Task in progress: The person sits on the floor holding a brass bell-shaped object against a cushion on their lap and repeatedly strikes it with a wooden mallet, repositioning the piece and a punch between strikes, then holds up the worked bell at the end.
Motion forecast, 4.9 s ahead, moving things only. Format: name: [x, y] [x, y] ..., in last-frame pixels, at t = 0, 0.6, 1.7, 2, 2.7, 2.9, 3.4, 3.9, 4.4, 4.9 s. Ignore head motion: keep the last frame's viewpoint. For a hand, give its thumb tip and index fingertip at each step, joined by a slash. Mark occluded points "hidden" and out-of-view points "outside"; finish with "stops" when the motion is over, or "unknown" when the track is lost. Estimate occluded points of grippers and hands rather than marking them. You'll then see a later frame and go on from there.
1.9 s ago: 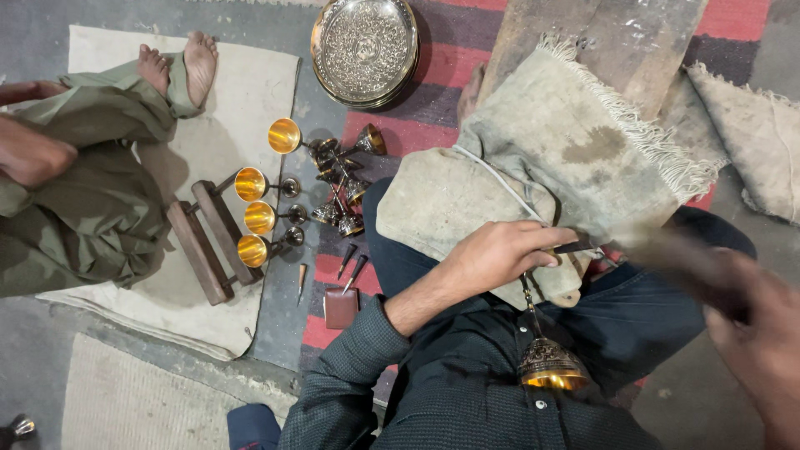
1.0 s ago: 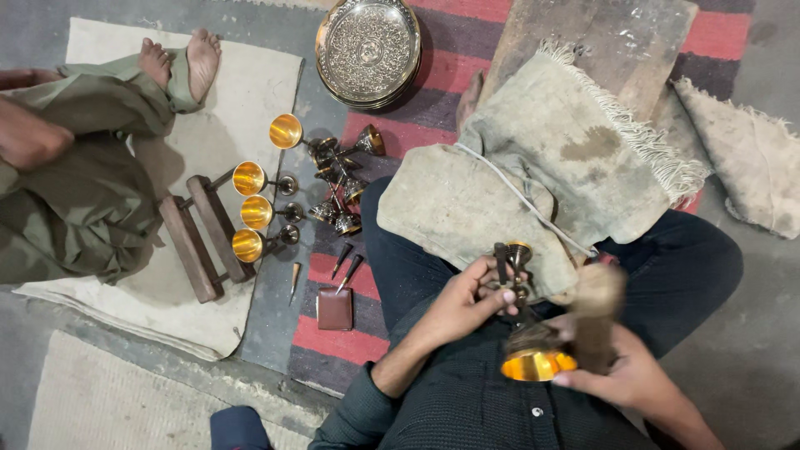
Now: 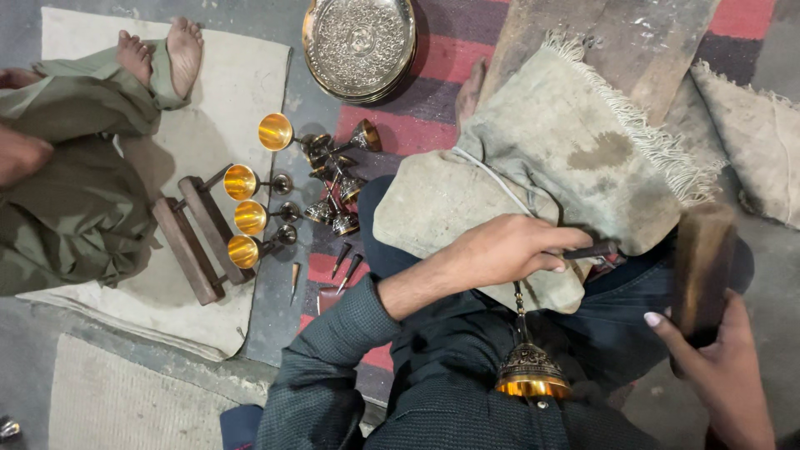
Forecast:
wooden mallet stick: [700, 285] [728, 281] [608, 361] [560, 379] [626, 387] [602, 400] [587, 381] [697, 297] [684, 297] [688, 295]
small dark metal punch: [582, 252] [581, 250] [505, 297] [509, 297] [492, 253] [501, 247] [515, 247] [587, 260] stops
left hand: [562, 270]/[591, 240] [560, 272]/[584, 240] [505, 328]/[512, 301] [511, 319]/[514, 283] [497, 281]/[496, 249] [505, 275]/[503, 241] [521, 273]/[515, 234] [562, 280]/[593, 249] stops
right hand: [653, 315]/[696, 289] [678, 313]/[723, 303] [578, 406]/[577, 359] [556, 402]/[554, 349] [561, 388]/[573, 374] [578, 404]/[591, 367] [577, 407]/[586, 361] [650, 331]/[683, 311] [678, 330]/[714, 295] [682, 324]/[718, 298]

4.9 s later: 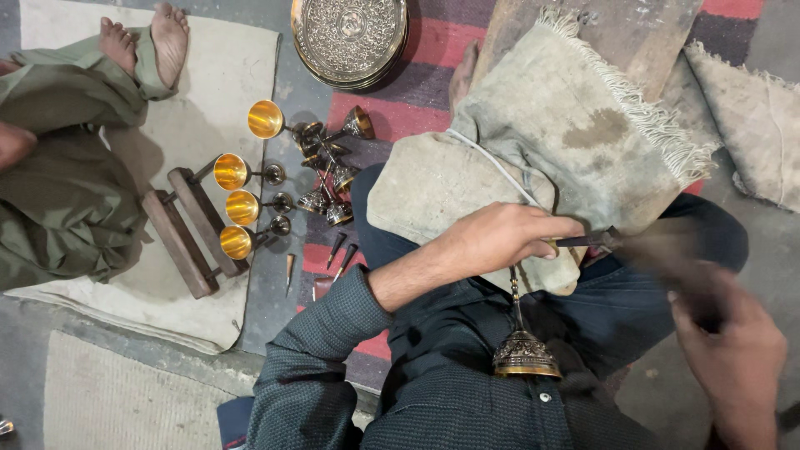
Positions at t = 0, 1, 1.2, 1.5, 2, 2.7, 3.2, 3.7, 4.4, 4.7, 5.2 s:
wooden mallet stick: [681, 275] [666, 251] [668, 244] [671, 241] [661, 232] [629, 224] [614, 230] [604, 226] [578, 245] [577, 226] [569, 222]
small dark metal punch: [578, 241] [553, 232] [550, 230] [538, 233] [527, 233] [512, 240] hidden hidden hidden hidden hidden
left hand: [555, 260]/[583, 231] [539, 253]/[556, 220] [537, 252]/[550, 219] [532, 254]/[539, 223] [522, 252]/[525, 223] [517, 251]/[511, 237] [501, 253]/[500, 235] [496, 254]/[500, 247] [504, 273]/[494, 247] [492, 251]/[496, 243] [487, 254]/[490, 242]
right hand: [676, 304]/[711, 277] [691, 292]/[706, 235] [697, 283]/[709, 231] [696, 278]/[705, 219] [687, 254]/[688, 203] [714, 247]/[673, 190] [682, 245]/[641, 185] [695, 226]/[633, 185] [642, 249]/[589, 188] [646, 223]/[589, 185] [630, 220]/[550, 190]

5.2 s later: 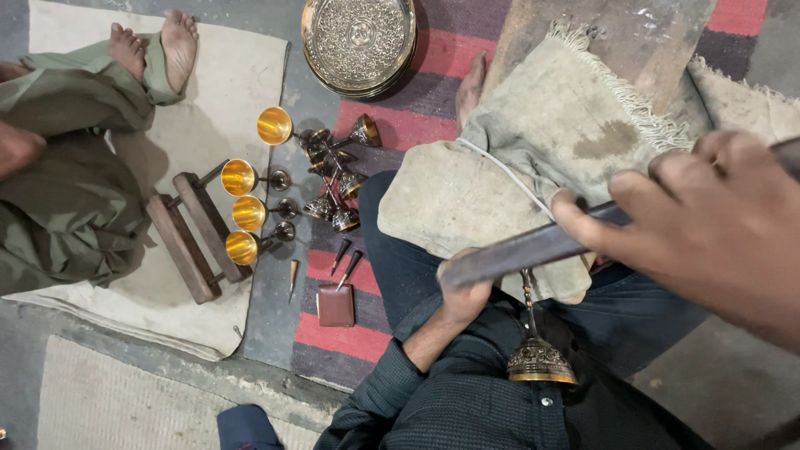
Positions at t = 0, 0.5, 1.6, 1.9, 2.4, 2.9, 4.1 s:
wooden mallet stick: [581, 231] [581, 241] [561, 342] [571, 318] [690, 275] [685, 267] [649, 244]
small dark metal punch: hidden hidden [493, 306] [526, 226] [566, 242] [555, 237] [525, 237]
left hand: [493, 263]/[496, 251] [484, 269]/[489, 261] [497, 324]/[506, 308] [527, 258]/[522, 222] [552, 260]/[573, 230] [546, 260]/[553, 228] [525, 254]/[519, 233]
right hand: [642, 231]/[562, 200] [650, 247]/[575, 210] [557, 374]/[571, 330] [573, 385]/[573, 318] [655, 311]/[698, 280] [682, 305]/[714, 242] [687, 278]/[680, 207]

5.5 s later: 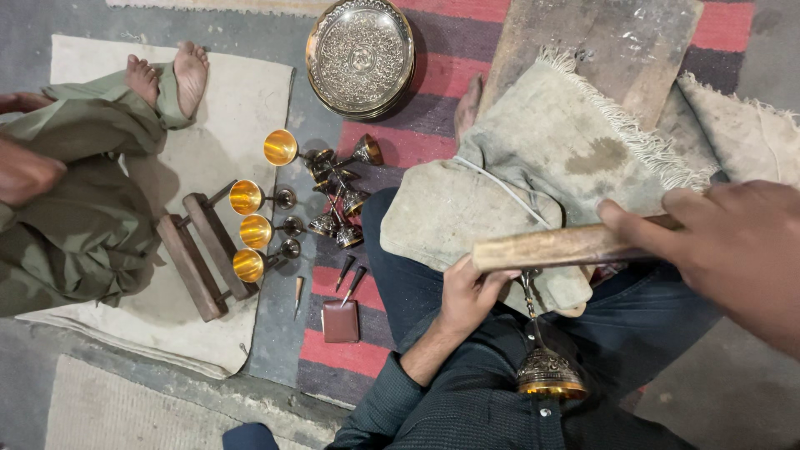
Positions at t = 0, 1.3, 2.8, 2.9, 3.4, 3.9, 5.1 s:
wooden mallet stick: [588, 245] [557, 271] [581, 349] [568, 343] [658, 270] [696, 268] [649, 252]
small dark metal punch: hidden hidden [518, 333] [507, 321] [555, 244] [563, 253] [533, 250]
left hand: [507, 274]/[507, 259] [504, 279]/[499, 270] [513, 354]/[518, 326] [515, 339]/[515, 318] [552, 269]/[562, 234] [551, 275]/[567, 243] [533, 269]/[530, 244]
right hand: [700, 247]/[625, 209] [651, 272]/[575, 233] [573, 400]/[589, 352] [574, 400]/[577, 348] [634, 318]/[667, 284] [690, 299]/[736, 263] [723, 290]/[703, 230]

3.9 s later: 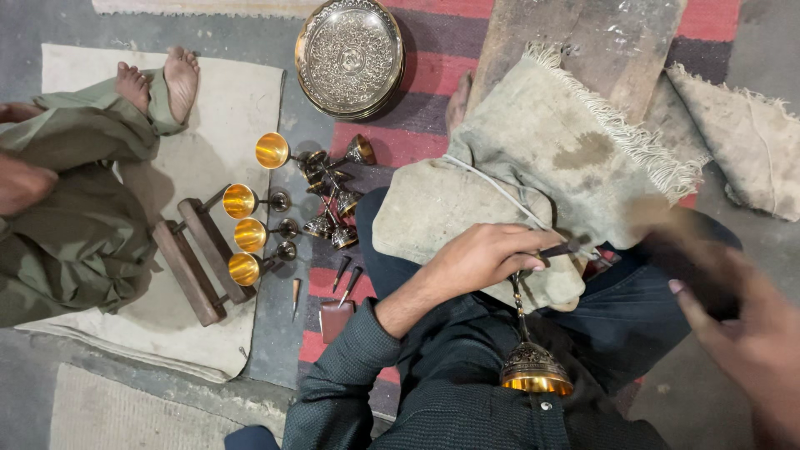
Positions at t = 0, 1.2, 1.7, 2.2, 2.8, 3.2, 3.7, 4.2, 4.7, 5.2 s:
wooden mallet stick: [688, 260] [642, 245] [652, 232] [641, 226] [644, 230] [635, 231] [656, 223] [631, 241] [649, 237] [658, 237]
small dark metal punch: [555, 249] [525, 246] [516, 248] [509, 250] [524, 242] [518, 242] [523, 243] [520, 251] [528, 244] [534, 242]
left hand: [543, 271]/[559, 239] [525, 266]/[522, 240] [518, 265]/[512, 241] [512, 266]/[511, 244] [529, 264]/[522, 237] [525, 262]/[516, 231] [526, 266]/[518, 234] [524, 267]/[521, 239] [530, 266]/[528, 236] [532, 264]/[533, 234]
right hand: [682, 291]/[727, 254] [716, 281]/[694, 222] [691, 265]/[672, 204] [684, 255]/[668, 190] [716, 251]/[693, 195] [701, 266]/[679, 200] [699, 253]/[693, 191] [718, 277]/[678, 218] [725, 265]/[693, 203] [715, 266]/[699, 208]

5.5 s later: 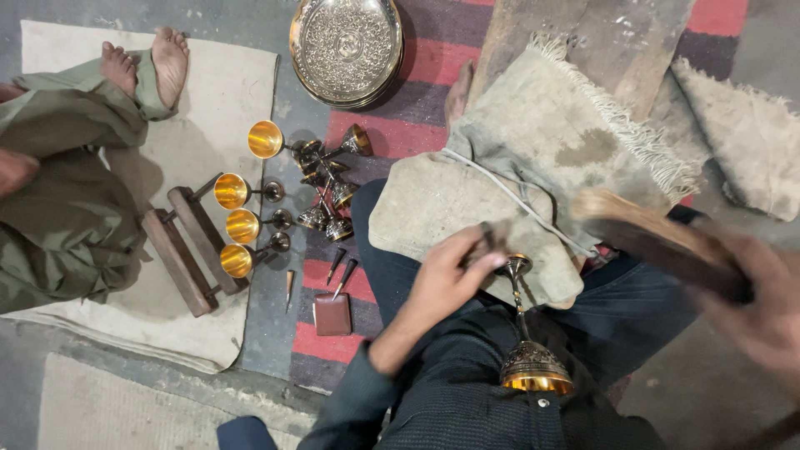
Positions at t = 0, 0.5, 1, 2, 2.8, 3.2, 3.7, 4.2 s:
wooden mallet stick: [665, 247] [578, 393] [606, 317] [659, 279] [653, 280] [742, 261] [682, 250] [695, 245]
small dark metal punch: [490, 241] [503, 315] [492, 265] [581, 255] [569, 241] [558, 240] [557, 240] [548, 239]
left hand: [500, 259]/[485, 249] [505, 339]/[513, 322] [497, 286]/[497, 257] [557, 274]/[599, 247] [547, 267]/[568, 233] [548, 262]/[564, 227] [545, 263]/[561, 228] [537, 262]/[549, 228]
right hand: [680, 286]/[691, 219] [602, 393]/[566, 341] [586, 383]/[587, 346] [653, 315]/[685, 301] [675, 328]/[697, 289] [681, 290]/[710, 302] [686, 280]/[713, 253] [694, 279]/[722, 253]

